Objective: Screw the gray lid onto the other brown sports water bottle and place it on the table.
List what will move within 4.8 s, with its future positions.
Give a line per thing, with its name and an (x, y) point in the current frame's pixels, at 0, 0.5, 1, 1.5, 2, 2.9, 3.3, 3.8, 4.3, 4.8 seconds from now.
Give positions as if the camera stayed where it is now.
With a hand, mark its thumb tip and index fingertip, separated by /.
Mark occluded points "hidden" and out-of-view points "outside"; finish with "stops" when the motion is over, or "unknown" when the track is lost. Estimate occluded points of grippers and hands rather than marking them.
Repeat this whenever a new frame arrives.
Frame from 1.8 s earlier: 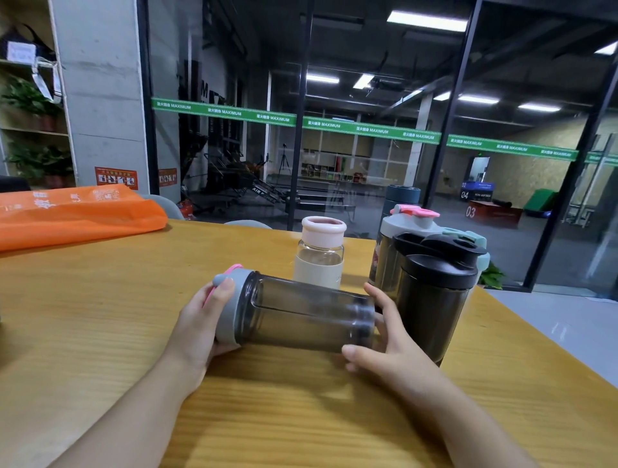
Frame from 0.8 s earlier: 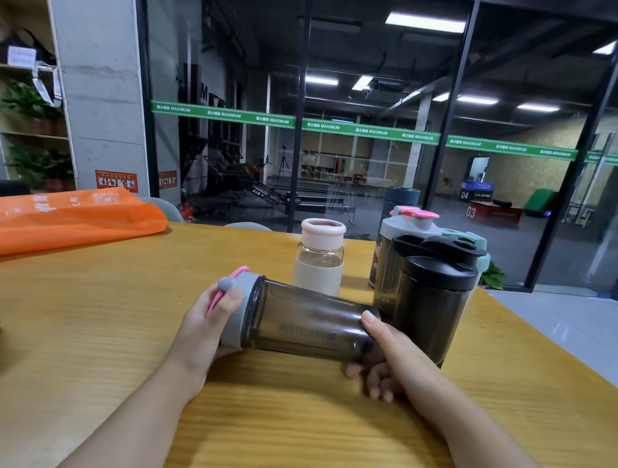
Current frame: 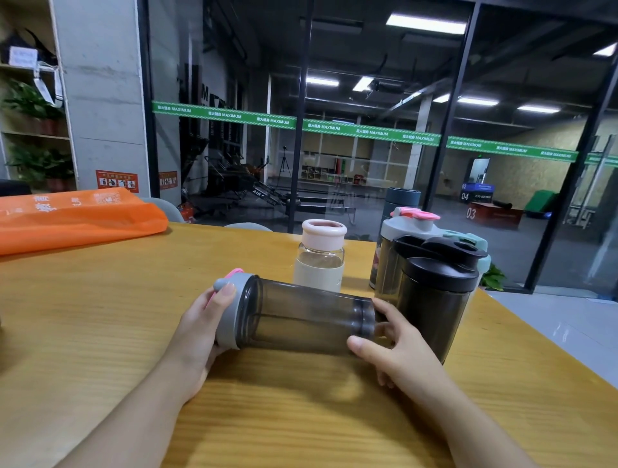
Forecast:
brown shaker bottle with gray and pink lid: (295, 316) (300, 323) (294, 315) (294, 317) (297, 325) (293, 319) (299, 325) (304, 320) stops
left hand: (235, 289)/(249, 273) (243, 294)/(253, 271) (234, 287)/(250, 274) (234, 287)/(251, 274) (240, 292)/(255, 273) (234, 288)/(249, 272) (242, 293)/(256, 274) (266, 319)/(259, 273) (260, 313)/(264, 278) (263, 319)/(259, 271)
right hand: (344, 342)/(358, 297) (365, 310)/(347, 336) (338, 362)/(359, 279) (349, 346)/(355, 294) (356, 318)/(354, 347) (342, 359)/(353, 297) (356, 329)/(350, 332) (347, 327)/(358, 302) (346, 331)/(362, 314) (349, 323)/(352, 316)

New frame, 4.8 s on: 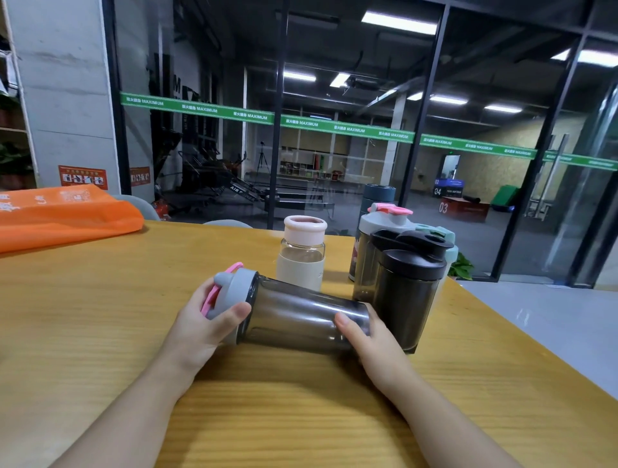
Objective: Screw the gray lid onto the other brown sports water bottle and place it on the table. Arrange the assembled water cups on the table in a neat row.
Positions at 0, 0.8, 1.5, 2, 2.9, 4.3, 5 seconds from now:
brown shaker bottle with gray and pink lid: (288, 314) (279, 305) (334, 306) (394, 317) (505, 323) (461, 290) (467, 295)
black sport shaker bottle: (405, 292) (405, 292) (405, 292) (405, 292) (405, 299) (381, 305) (357, 304)
left hand: (251, 311)/(244, 267) (249, 292)/(198, 254) (346, 282)/(314, 202) (426, 305)/(404, 199) (436, 255)/(444, 218) (402, 235)/(402, 227) (374, 241)/(399, 229)
right hand: (331, 313)/(334, 307) (313, 342)/(332, 307) (321, 318)/(375, 234) (368, 315)/(421, 223) (483, 310)/(546, 245) (445, 282)/(499, 232) (474, 269)/(521, 237)

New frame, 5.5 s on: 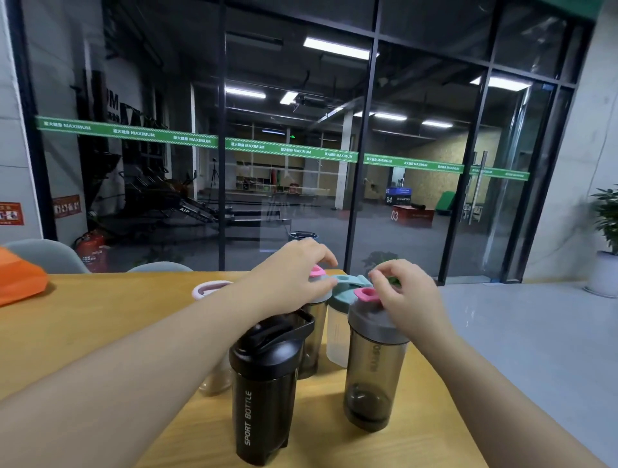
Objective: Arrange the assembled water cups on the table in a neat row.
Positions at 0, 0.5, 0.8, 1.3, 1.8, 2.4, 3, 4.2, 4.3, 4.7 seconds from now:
brown shaker bottle with gray and pink lid: (313, 325) (313, 325) (313, 325) (313, 325) (313, 325) (313, 325) (313, 325) (322, 314) (328, 315) (342, 318)
frosted shaker bottle with teal lid: (340, 325) (340, 325) (343, 319) (366, 273) (344, 214) (252, 191) (253, 257) (266, 294) (268, 295) (273, 301)
left hand: (339, 277)/(339, 263) (350, 280)/(340, 267) (350, 284)/(339, 279) (362, 249)/(355, 243) (315, 192)/(312, 178) (232, 174)/(226, 158) (244, 229)/(240, 216) (261, 259)/(255, 257) (263, 260)/(257, 261) (271, 267)/(266, 261)
right hand: (372, 272)/(368, 277) (367, 283)/(376, 295) (368, 282)/(377, 295) (369, 283)/(381, 296) (372, 282)/(385, 295) (340, 261)/(339, 274) (337, 256)/(308, 249) (325, 280)/(321, 265) (327, 281)/(330, 266) (346, 281)/(352, 270)

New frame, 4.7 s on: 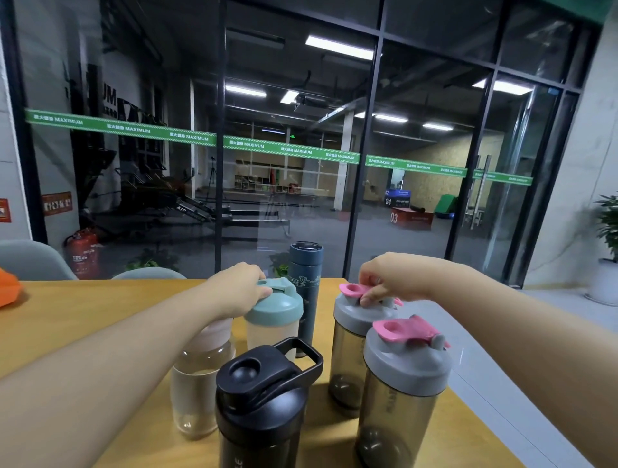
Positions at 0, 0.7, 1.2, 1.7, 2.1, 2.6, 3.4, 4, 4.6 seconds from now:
brown shaker bottle with gray and pink lid: (354, 349) (362, 351) (369, 352) stops
frosted shaker bottle with teal lid: (272, 326) (280, 338) (281, 340) (286, 329) stops
dark blue patterned thermos: (305, 297) (305, 297) (305, 297) (305, 297) (305, 297) (305, 298) (338, 304) (346, 309) (345, 309)
left hand: (270, 284)/(265, 276) (277, 299)/(271, 288) (278, 309)/(272, 299) (301, 276)/(280, 277) (317, 262)/(300, 237) (330, 257)/(303, 249) (353, 261)/(333, 260) (372, 270)/(348, 267) (352, 254)/(337, 240)
right hand: (357, 304)/(364, 289) (362, 301)/(359, 283) (346, 311)/(361, 310) (369, 313)/(383, 315) (362, 281)/(359, 288) (364, 283)/(361, 290) (365, 282)/(356, 290) (359, 285)/(352, 293) (358, 284)/(359, 300)

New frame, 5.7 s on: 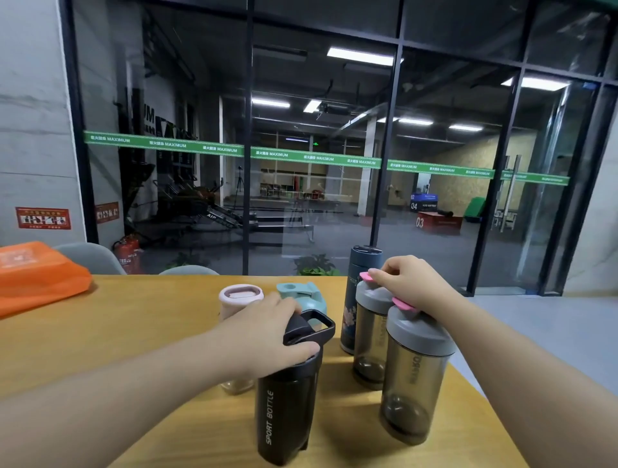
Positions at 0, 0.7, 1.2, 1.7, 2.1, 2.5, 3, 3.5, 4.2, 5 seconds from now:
black sport shaker bottle: (289, 390) (296, 387) (270, 369) (240, 356) (244, 353) (258, 342) (292, 326) (300, 313) (312, 306) (313, 309)
frosted shaker bottle with teal lid: (304, 302) (304, 302) (304, 302) (299, 336) (314, 352) (322, 375) (329, 387) (332, 386) stops
left hand: (321, 341)/(305, 317) (320, 340)/(303, 322) (291, 328)/(285, 306) (258, 313)/(258, 292) (264, 305)/(260, 291) (278, 289)/(267, 278) (313, 273)/(291, 270) (318, 271)/(298, 262) (322, 270)/(305, 264) (323, 274)/(306, 256)
right hand: (367, 268)/(379, 286) (369, 264)/(390, 291) (301, 290)/(291, 259) (284, 333)/(283, 275) (299, 348)/(301, 290) (305, 374)/(304, 301) (308, 377)/(313, 305) (317, 388)/(312, 320) (319, 392)/(325, 333) (317, 391)/(324, 331)

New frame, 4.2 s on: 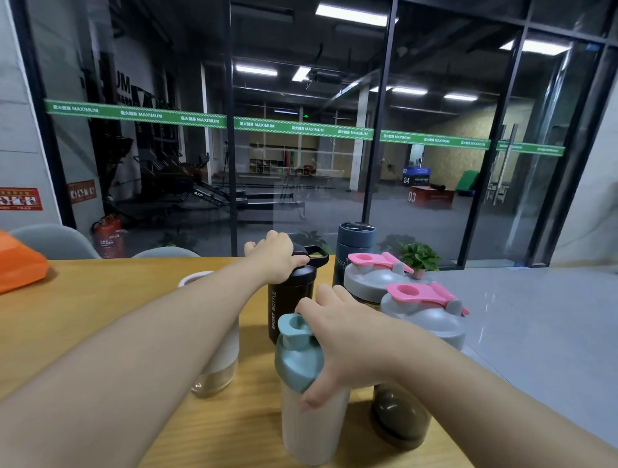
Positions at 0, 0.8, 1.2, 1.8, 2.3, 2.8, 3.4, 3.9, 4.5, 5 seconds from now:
black sport shaker bottle: (291, 296) (291, 300) (280, 310) stops
frosted shaker bottle with teal lid: (314, 391) (313, 392) (309, 399) (306, 407) stops
glass bottle with pale pink lid and sleeve: (218, 344) (218, 344) (218, 344) (218, 344) (214, 346) (229, 361) (236, 359) (263, 346) (287, 330) (303, 302)
left hand: (306, 251)/(286, 244) (306, 255)/(287, 235) (282, 278)/(267, 235) (241, 284)/(184, 269) (237, 294)/(225, 279) (247, 319)/(265, 290) (250, 328)/(228, 300) (266, 308)/(261, 282) (306, 303)/(299, 279) (316, 304)/(309, 278)
right hand: (297, 404)/(304, 330) (294, 404)/(304, 328) (294, 403)/(299, 322) (295, 406)/(296, 324) (294, 403)/(294, 321) (292, 398)/(293, 317) (293, 401)/(293, 317) (295, 401)/(300, 323) (295, 402)/(297, 319) (295, 400)/(295, 315)

